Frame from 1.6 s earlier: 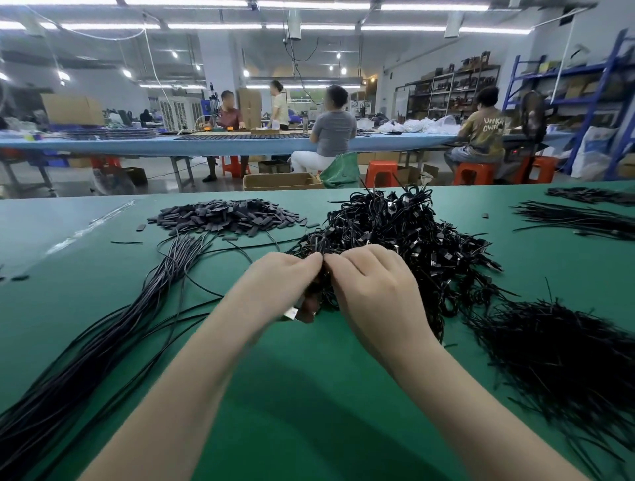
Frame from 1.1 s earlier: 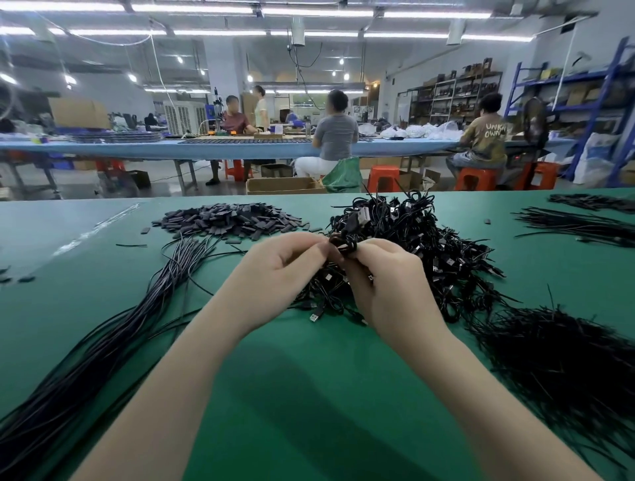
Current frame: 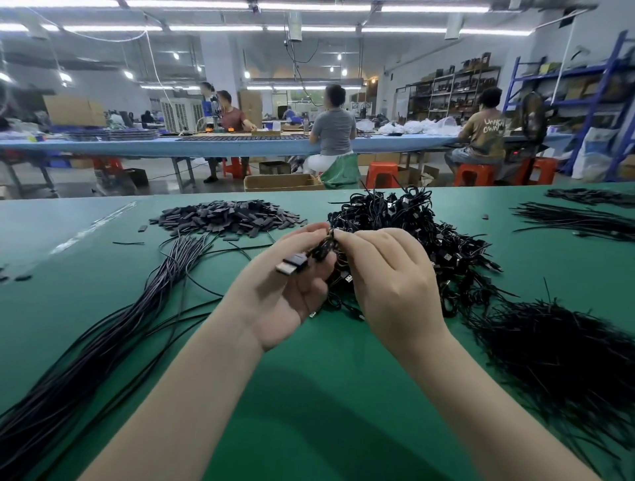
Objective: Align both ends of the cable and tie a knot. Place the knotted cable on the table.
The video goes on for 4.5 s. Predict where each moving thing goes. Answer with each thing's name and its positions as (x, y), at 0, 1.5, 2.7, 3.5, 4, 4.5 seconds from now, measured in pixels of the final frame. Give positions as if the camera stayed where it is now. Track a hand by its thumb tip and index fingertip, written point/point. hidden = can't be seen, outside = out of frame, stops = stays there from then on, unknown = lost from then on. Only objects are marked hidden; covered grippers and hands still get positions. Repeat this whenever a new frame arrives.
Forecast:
black USB cable: hidden hidden (331, 203) (306, 249) (274, 266) (260, 241)
left hand: (330, 231)/(333, 216) (1, 402)/outside (312, 207)/(297, 189) (295, 196)/(324, 224) (256, 171)/(321, 202) (228, 167)/(300, 175)
right hand: (357, 240)/(348, 228) (328, 339)/(319, 331) (355, 202)/(336, 217) (306, 253)/(293, 277) (273, 297)/(263, 332) (293, 292)/(274, 322)

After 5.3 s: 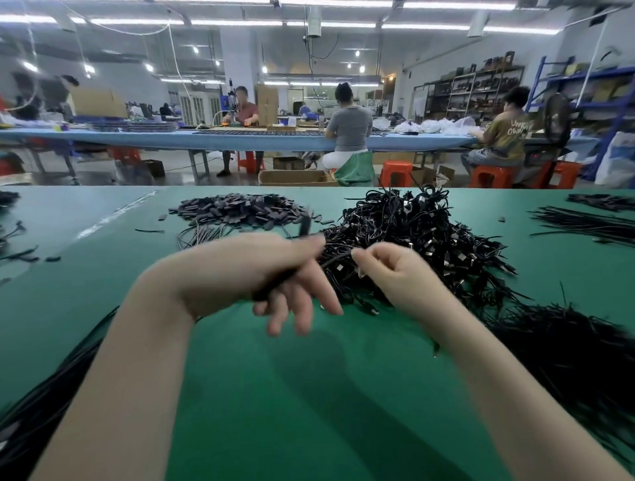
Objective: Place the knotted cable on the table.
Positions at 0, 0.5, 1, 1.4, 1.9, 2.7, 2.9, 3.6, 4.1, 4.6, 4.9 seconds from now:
black USB cable: (283, 274) (290, 214) (330, 257) (337, 241) (360, 272) (424, 343) (377, 317) (351, 283) (346, 273) (411, 319) (341, 220)
black twist tie: hidden hidden hidden hidden hidden hidden hidden (504, 234) (354, 258) (399, 313) (343, 236)
left hand: (329, 233)/(337, 302) (296, 170)/(308, 192) (338, 205)/(353, 236) (346, 214)/(370, 242) (372, 247)/(399, 270) (408, 346)/(399, 352) (376, 327)/(365, 344) (356, 290)/(357, 308) (354, 267)/(350, 286) (400, 321)/(375, 338) (337, 227)/(342, 253)
right hand: (350, 249)/(358, 277) (328, 256)/(308, 262) (336, 232)/(315, 251) (329, 253)/(328, 274) (351, 281)/(349, 297) (444, 330)/(441, 315) (530, 258)/(557, 262) (495, 236)/(498, 233) (348, 262)/(347, 255) (383, 300)/(398, 306) (340, 232)/(345, 245)

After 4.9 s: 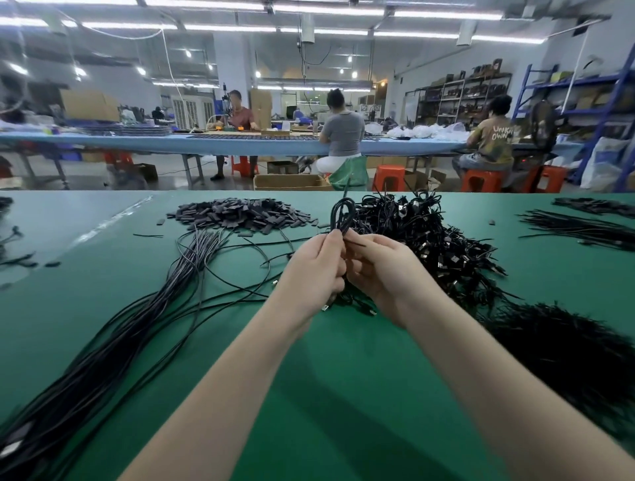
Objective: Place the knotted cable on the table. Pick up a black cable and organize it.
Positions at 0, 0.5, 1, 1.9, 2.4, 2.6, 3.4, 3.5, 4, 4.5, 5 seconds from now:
black USB cable: (342, 223) (335, 233) (332, 263) (340, 231) (341, 220) (316, 226) (340, 238) (340, 238) (319, 243) (342, 222) (323, 244)
black twist tie: (344, 238) (337, 247) (340, 253) (344, 235) (349, 226) (343, 225) (348, 226) (347, 226) (336, 238) (349, 226) (332, 235)
left hand: (338, 229)/(344, 254) (328, 235)/(335, 242) (336, 242)/(347, 281) (336, 230)/(349, 242) (329, 240)/(355, 220) (341, 221)/(351, 212) (330, 237)/(350, 206) (342, 263)/(355, 212) (335, 232)/(343, 219) (350, 232)/(354, 227) (321, 224)/(326, 227)
right hand: (341, 234)/(346, 247) (338, 238)/(335, 254) (350, 251)/(350, 252) (352, 238)/(348, 232) (370, 233)/(360, 221) (356, 236)/(351, 225) (365, 231)/(360, 223) (364, 231)/(357, 225) (358, 236)/(351, 232) (365, 228)/(358, 222) (351, 231)/(344, 224)

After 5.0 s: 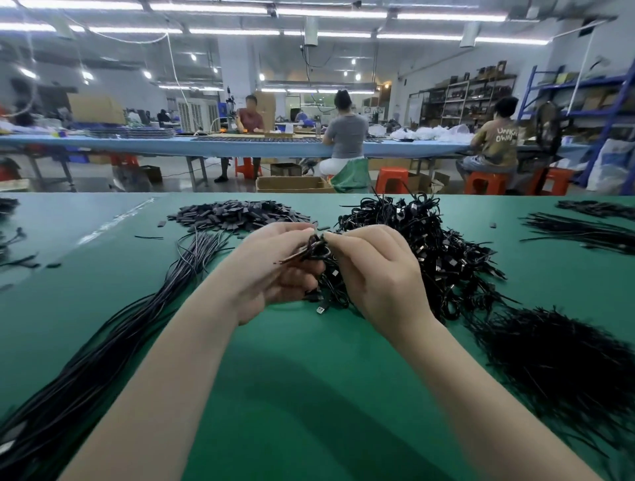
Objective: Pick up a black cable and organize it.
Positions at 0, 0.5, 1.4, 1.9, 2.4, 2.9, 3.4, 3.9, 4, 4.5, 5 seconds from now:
black USB cable: hidden hidden hidden hidden (38, 200) (318, 253) (387, 197) (329, 279) (335, 273) (250, 230) (263, 216)
left hand: (313, 229)/(319, 231) (91, 327)/(86, 333) (85, 381)/(65, 383) (49, 378)/(21, 392) outside (336, 214)/(337, 234) (271, 185)/(280, 196) (257, 165)/(254, 198) (305, 210)/(303, 249) (226, 150)/(269, 159) (246, 157)/(299, 171)
right hand: (342, 236)/(336, 228) (353, 282)/(346, 260) (334, 334)/(324, 332) (335, 335)/(326, 331) (334, 336)/(326, 333) (339, 227)/(343, 259) (410, 210)/(406, 246) (341, 280)/(360, 307) (357, 258)/(372, 286) (311, 305)/(315, 336) (308, 302)/(307, 327)

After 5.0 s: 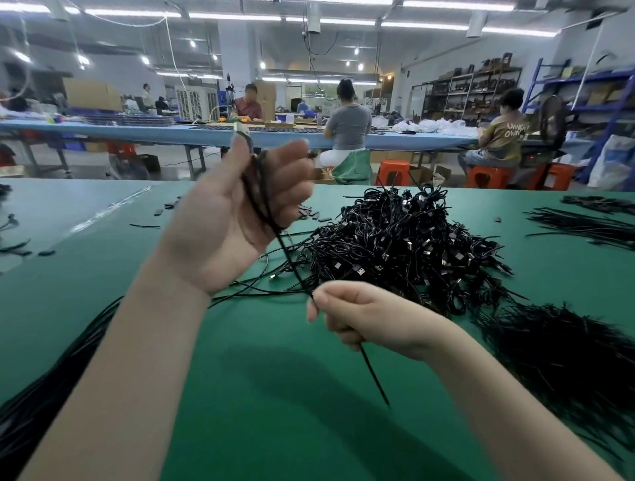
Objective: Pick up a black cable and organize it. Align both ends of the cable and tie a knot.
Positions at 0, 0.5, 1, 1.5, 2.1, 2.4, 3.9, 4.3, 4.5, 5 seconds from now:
black USB cable: (266, 203) (293, 220) (316, 257) (334, 255) (335, 268) (335, 282) (310, 281) (353, 263) (345, 262) (350, 258)
left hand: (248, 137)/(307, 154) (286, 171)/(332, 185) (334, 201)/(343, 227) (340, 200)/(355, 226) (348, 218)/(363, 252) (347, 231)/(368, 261) (308, 287)/(296, 308) (350, 265)/(340, 293) (342, 265)/(329, 293) (353, 267)/(334, 289)
right hand: (312, 296)/(310, 323) (304, 277)/(294, 306) (332, 239)/(329, 259) (338, 229)/(317, 260) (311, 276)/(310, 286) (322, 278)/(319, 288) (522, 322)/(538, 324) (532, 324)/(534, 331) (528, 319)/(522, 325) (396, 276)/(389, 272)

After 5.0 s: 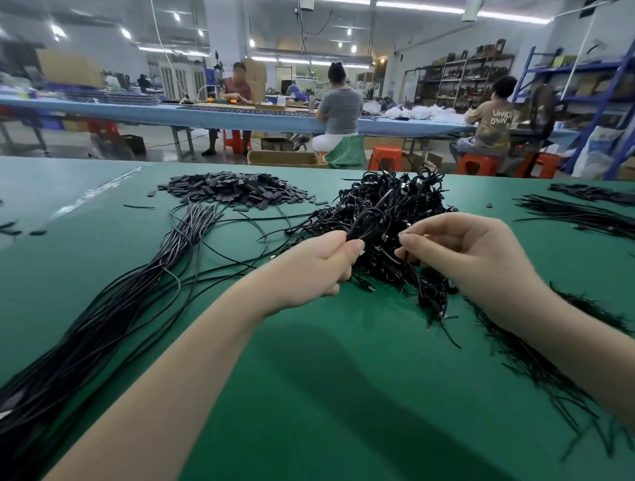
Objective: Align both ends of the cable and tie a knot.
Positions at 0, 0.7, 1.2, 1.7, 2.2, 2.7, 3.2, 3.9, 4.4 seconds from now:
black USB cable: (359, 232) (385, 261) (422, 282) (341, 233) (357, 240) (353, 243) (349, 243) (352, 232) (352, 224)
black twist tie: (400, 241) (389, 255) (408, 282) (347, 226) (359, 244) (355, 247) (361, 239) (361, 227) (363, 223)
left hand: (362, 241)/(344, 263) (392, 267)/(387, 266) (413, 295)/(393, 311) (337, 213)/(344, 223) (357, 230)/(353, 244) (351, 234)/(350, 249) (350, 225)/(373, 232) (355, 218)/(347, 213) (360, 234)/(367, 216)
right hand: (407, 246)/(399, 244) (388, 235)/(385, 241) (401, 275)/(407, 277) (349, 221)/(350, 227) (358, 246)/(360, 257) (360, 246)/(356, 252) (369, 238)/(370, 243) (376, 229)/(374, 228) (378, 228)/(373, 221)

